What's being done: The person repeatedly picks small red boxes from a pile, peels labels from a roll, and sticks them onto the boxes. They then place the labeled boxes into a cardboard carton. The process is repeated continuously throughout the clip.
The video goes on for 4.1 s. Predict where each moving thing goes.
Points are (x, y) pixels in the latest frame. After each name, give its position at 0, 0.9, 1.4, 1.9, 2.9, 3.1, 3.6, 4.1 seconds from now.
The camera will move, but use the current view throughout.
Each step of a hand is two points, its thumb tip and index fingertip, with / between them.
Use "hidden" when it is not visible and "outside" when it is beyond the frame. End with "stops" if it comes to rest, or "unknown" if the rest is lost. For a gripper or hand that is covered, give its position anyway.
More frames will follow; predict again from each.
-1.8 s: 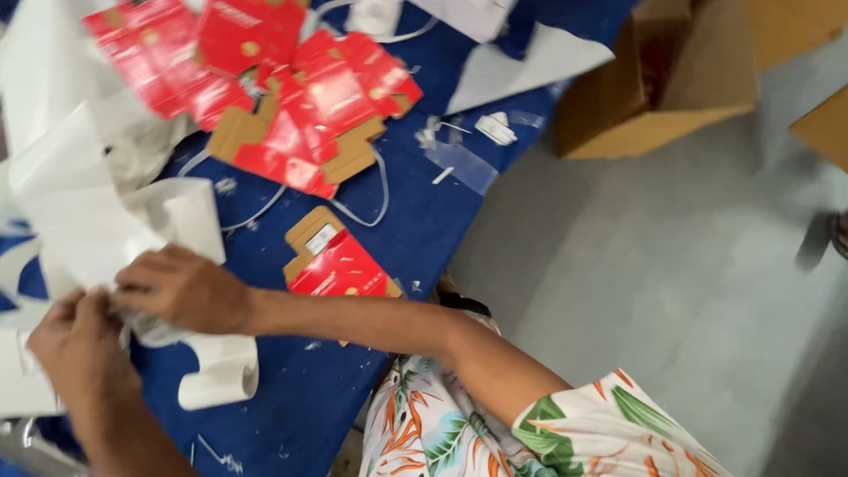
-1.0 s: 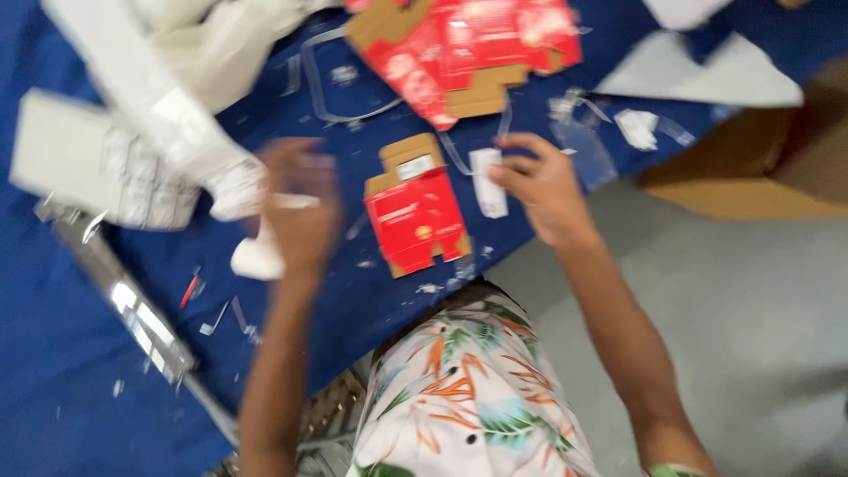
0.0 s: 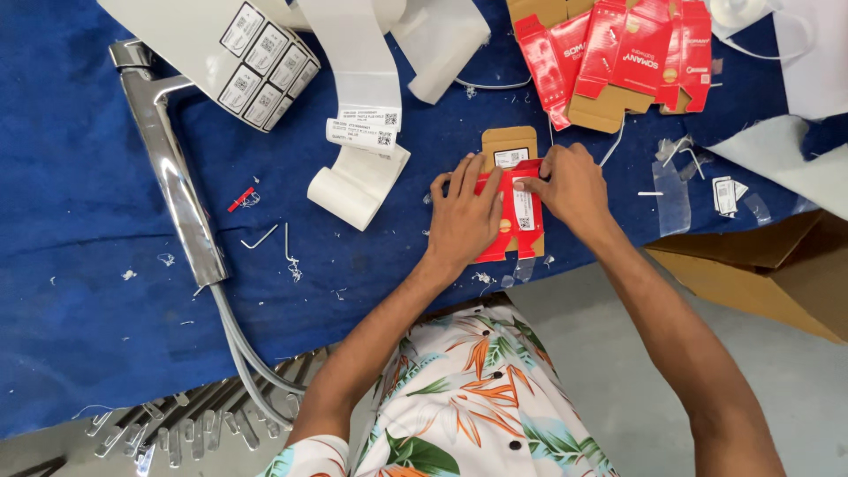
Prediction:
flat red Somany box: (509, 205) (505, 209) (524, 196) (495, 216) (645, 165) (669, 159) stops
label roll with long backing strip: (363, 148) (363, 148) (363, 148) (363, 148) (363, 148) (363, 148) (319, 155) (326, 155)
long white QR label: (523, 205) (519, 206) (549, 193) (522, 214) (672, 164) (695, 159) stops
left hand: (498, 200)/(496, 172) (498, 197)/(480, 168) (474, 221)/(446, 187) (495, 221)/(482, 202) (348, 206)/(348, 201) (296, 161)/(275, 146) (322, 113)/(300, 85) (326, 91)/(341, 113)
right hand: (516, 192)/(549, 175) (515, 214)/(528, 209) (564, 196)/(559, 189) (526, 225)/(531, 199) (644, 213)/(686, 195) (527, 221)/(540, 197) (363, 113)/(384, 98) (336, 140)/(325, 116)

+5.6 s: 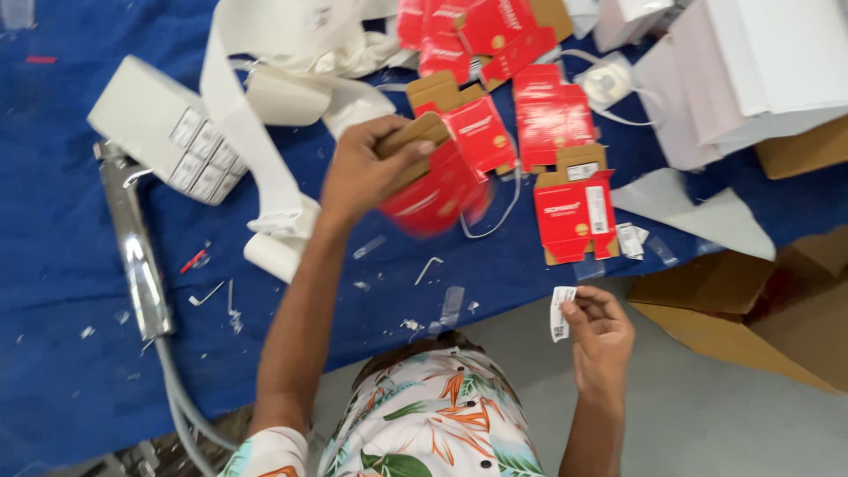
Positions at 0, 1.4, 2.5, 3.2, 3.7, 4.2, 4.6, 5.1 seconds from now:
flat red Somany box: (432, 183) (409, 240) (405, 246) stops
label roll with long backing strip: (282, 225) (282, 225) (268, 195) (261, 214) stops
wide sheet of black-bordered labels: (170, 133) (170, 133) (170, 133) (151, 137) (153, 113) (156, 123) stops
long white QR label: (562, 313) (425, 229) (423, 235) stops
small black-bordered label: hidden hidden hidden hidden hidden hidden (177, 152) (326, 163)
left hand: (428, 155)/(423, 140) (397, 199)/(392, 194) (189, 165)/(167, 176) (147, 136)/(160, 123) (157, 129)/(178, 126) (163, 134)/(183, 132) (170, 131)/(187, 132) (179, 154)/(139, 151)
right hand: (566, 305)/(576, 290) (433, 262)/(457, 242) (276, 172)/(291, 160) (183, 146)/(150, 126) (182, 146)/(159, 132) (184, 151)/(170, 138) (186, 156)/(168, 153) (342, 167)/(337, 148)

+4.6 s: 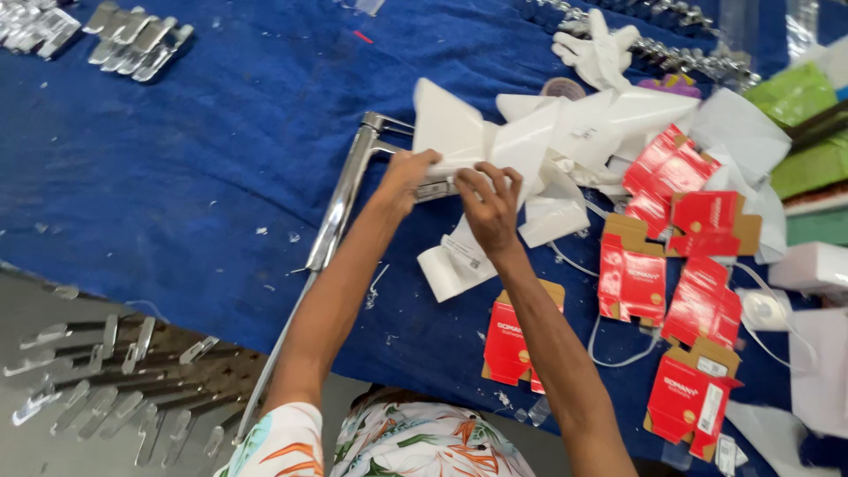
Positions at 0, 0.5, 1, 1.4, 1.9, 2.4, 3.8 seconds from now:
flat red Somany box: (522, 339) (522, 339) (529, 327) (522, 321) (521, 321) (537, 342) (577, 377)
long white QR label: (555, 346) (555, 346) (560, 330) (562, 334) (564, 339) (567, 345) (613, 401)
small black-bordered label: (457, 179) (566, 254) (613, 315) (553, 283) (538, 288) (577, 301) (641, 377)
left hand: (433, 154)/(437, 161) (440, 176)/(421, 159) (569, 343)/(564, 299) (562, 332)/(565, 312) (555, 324)/(558, 309) (580, 319)/(584, 307) (595, 376)/(600, 349)
right hand: (458, 184)/(454, 176) (578, 265)/(579, 249) (614, 314)/(616, 309) (552, 282)/(556, 248) (541, 289)/(559, 258) (566, 360)/(576, 341) (608, 399)/(614, 419)

